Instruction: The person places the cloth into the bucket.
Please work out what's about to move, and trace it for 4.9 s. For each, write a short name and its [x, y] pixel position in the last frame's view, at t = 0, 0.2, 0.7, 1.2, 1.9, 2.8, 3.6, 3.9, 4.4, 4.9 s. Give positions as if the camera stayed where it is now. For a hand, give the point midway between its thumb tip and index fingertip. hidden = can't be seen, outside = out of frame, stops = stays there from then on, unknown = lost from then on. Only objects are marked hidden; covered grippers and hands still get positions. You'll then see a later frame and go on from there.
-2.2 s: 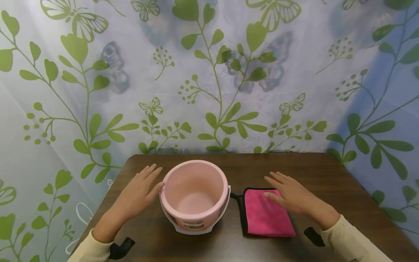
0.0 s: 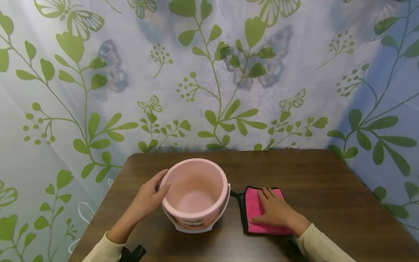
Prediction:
pink cloth with black trim: [266, 211] [266, 212] [264, 215] [265, 214] [267, 202] [264, 186] [248, 172] [241, 170] [225, 167] [208, 170]
right hand: [257, 207] [257, 208] [257, 210] [260, 206] [265, 195] [262, 180] [248, 167] [240, 165] [225, 161] [208, 165]

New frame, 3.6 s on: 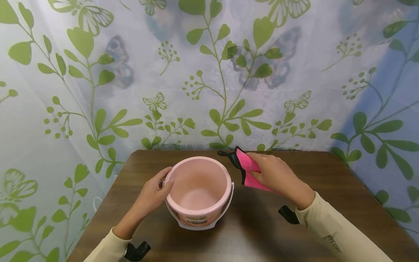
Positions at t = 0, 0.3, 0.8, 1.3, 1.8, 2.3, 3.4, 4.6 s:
pink cloth with black trim: [253, 171] [246, 169] [230, 165] [213, 167] [200, 174] [191, 182] [193, 193] [198, 200]
right hand: [252, 166] [245, 164] [230, 160] [213, 163] [198, 169] [190, 177] [189, 189] [189, 189]

